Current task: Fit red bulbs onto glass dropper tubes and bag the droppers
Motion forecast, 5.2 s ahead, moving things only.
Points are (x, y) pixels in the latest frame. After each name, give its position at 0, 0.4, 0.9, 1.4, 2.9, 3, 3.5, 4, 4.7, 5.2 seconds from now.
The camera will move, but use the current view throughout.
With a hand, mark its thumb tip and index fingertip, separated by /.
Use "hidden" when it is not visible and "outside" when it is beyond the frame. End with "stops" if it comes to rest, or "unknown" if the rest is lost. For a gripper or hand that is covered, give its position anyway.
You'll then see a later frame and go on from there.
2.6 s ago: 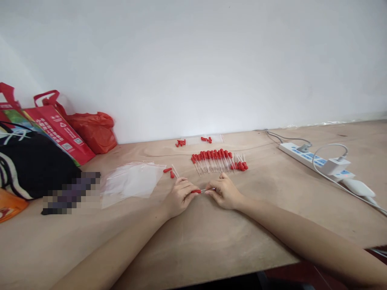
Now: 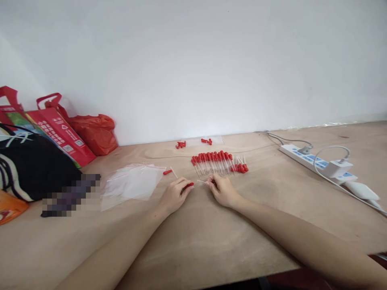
red rubber bulb: (190, 185) (193, 187) (194, 191) (196, 193) hidden hidden hidden hidden hidden hidden
glass dropper tube: (204, 182) (202, 188) (202, 189) (202, 192) hidden hidden hidden hidden hidden hidden
red rubber bulb: (167, 172) (167, 172) (167, 172) (167, 172) (170, 174) (170, 175) (182, 180) (192, 186) (195, 192) (193, 194)
glass dropper tube: (175, 173) (175, 173) (175, 173) (175, 173) (175, 173) (179, 175) (207, 182) (203, 183) (203, 190) (202, 192)
left hand: (192, 187)/(194, 187) (193, 188)/(196, 191) (197, 192)/(196, 195) (199, 194)/(198, 196) (170, 175)/(173, 175) (170, 175)/(173, 175) (183, 181)/(185, 180) (194, 188)/(196, 188) (197, 191)/(198, 195) (198, 194)/(197, 197)
right hand: (208, 183)/(208, 185) (206, 187)/(207, 189) (206, 187)/(207, 190) (203, 190)/(204, 199) (180, 176)/(181, 173) (187, 178)/(187, 174) (210, 184)/(213, 183) (207, 184)/(206, 186) (206, 189)/(203, 191) (204, 191)/(204, 195)

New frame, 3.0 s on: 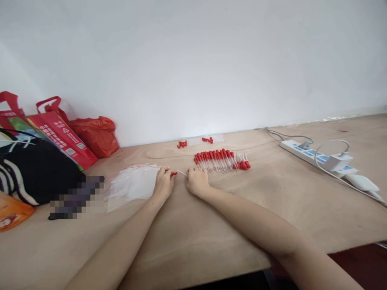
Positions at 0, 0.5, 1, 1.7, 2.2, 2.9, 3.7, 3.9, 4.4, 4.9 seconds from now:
red rubber bulb: (174, 174) (185, 178) (196, 184) (199, 190) (198, 192) (194, 184) hidden hidden hidden hidden
glass dropper tube: (183, 173) (211, 180) (207, 180) (207, 187) (207, 189) (205, 185) hidden hidden hidden hidden
clear zip bag: (143, 183) (143, 183) (143, 183) (143, 183) (143, 183) (143, 183) (149, 179) (148, 179) (200, 193) (202, 193)
left hand: (173, 174)/(176, 174) (187, 180)/(188, 179) (198, 185)/(200, 186) (201, 189)/(202, 193) (202, 192)/(201, 194) (196, 185)/(196, 183) (155, 179)/(148, 182) (151, 182)/(151, 186) (202, 199)/(205, 188) (203, 201)/(206, 188)
right hand: (190, 177)/(189, 173) (213, 181)/(216, 181) (210, 181)/(210, 183) (209, 186)/(207, 188) (208, 188)/(208, 193) (211, 186)/(211, 188) (210, 162)/(211, 161) (211, 162)/(212, 162) (220, 193)/(215, 185) (221, 193)/(219, 191)

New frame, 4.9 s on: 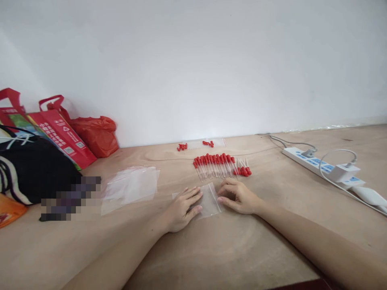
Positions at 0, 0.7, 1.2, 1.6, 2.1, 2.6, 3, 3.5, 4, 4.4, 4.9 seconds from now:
glass dropper with red bulb: hidden hidden hidden hidden hidden (233, 171) (231, 178) (218, 189) (206, 199) stops
left hand: (201, 208)/(205, 195) (201, 207)/(203, 189) (196, 207)/(200, 192) (196, 207)/(199, 191) (196, 207)/(200, 192) (197, 206)/(201, 192) (196, 206)/(198, 189) (196, 206)/(198, 188) (196, 205)/(199, 192) (195, 206)/(192, 203) (196, 208)/(198, 195)
right hand: (220, 201)/(219, 198) (221, 230)/(207, 210) (222, 190)/(221, 192) (227, 162)/(230, 163) (227, 166)/(227, 166) (231, 167)/(233, 161) (228, 175)/(236, 167) (220, 192)/(220, 190) (217, 201)/(216, 202) (215, 160)/(214, 162) (210, 153)/(210, 152)

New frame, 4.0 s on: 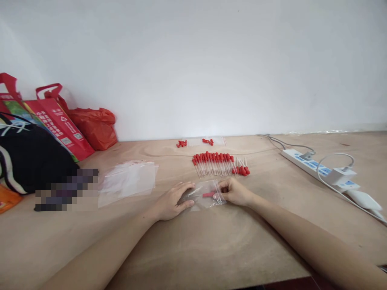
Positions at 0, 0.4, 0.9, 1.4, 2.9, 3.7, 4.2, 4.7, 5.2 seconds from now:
glass dropper with red bulb: hidden hidden (211, 154) (229, 176) (202, 192) stops
glass dropper with red bulb: hidden hidden hidden hidden hidden (216, 183) (205, 186) (201, 189) (201, 189)
left hand: (193, 202)/(197, 189) (192, 203)/(190, 199) (193, 205)/(196, 192) (193, 203)/(197, 188) stops
right hand: (214, 198)/(214, 199) (214, 158)/(212, 160) (209, 150)/(209, 150) (237, 165)/(242, 167) unknown

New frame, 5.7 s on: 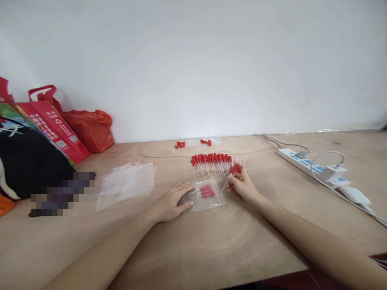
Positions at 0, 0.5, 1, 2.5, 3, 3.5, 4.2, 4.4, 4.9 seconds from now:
glass dropper with red bulb: (229, 180) (225, 180) (207, 192) hidden hidden hidden hidden hidden hidden
glass dropper with red bulb: hidden hidden hidden (228, 185) (218, 195) (208, 198) (206, 197) hidden hidden
right hand: (227, 178)/(233, 164) (226, 176)/(232, 175) (217, 192)/(214, 192) (227, 181)/(232, 175) (226, 192)/(228, 193) (220, 199)/(224, 199) (218, 192)/(223, 194) stops

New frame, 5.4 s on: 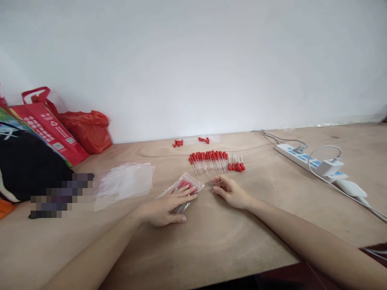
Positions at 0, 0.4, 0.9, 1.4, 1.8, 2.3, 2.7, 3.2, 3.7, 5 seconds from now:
clear zip bag: (181, 192) (168, 176) (169, 168) stops
clear zip bag: (135, 180) (135, 180) (135, 180) (137, 174) (138, 169) (200, 199) (202, 200) (202, 199) (202, 198) (202, 196)
glass dropper with red bulb: hidden hidden hidden hidden hidden (242, 164) (241, 156) (228, 172) (215, 187) hidden
left hand: (187, 219)/(199, 197) (187, 185)/(182, 172) (165, 167)/(155, 161) (144, 175)/(143, 177) (143, 170)/(146, 170) (199, 208)/(205, 198) (198, 211)/(204, 194) unknown
right hand: (213, 189)/(212, 184) (215, 191)/(213, 188) (215, 193)/(214, 192) (216, 193)/(214, 192) (225, 178)/(223, 178) (236, 169)/(238, 168) (251, 155)/(248, 155) (240, 161)/(235, 166) (225, 177)/(222, 177) unknown

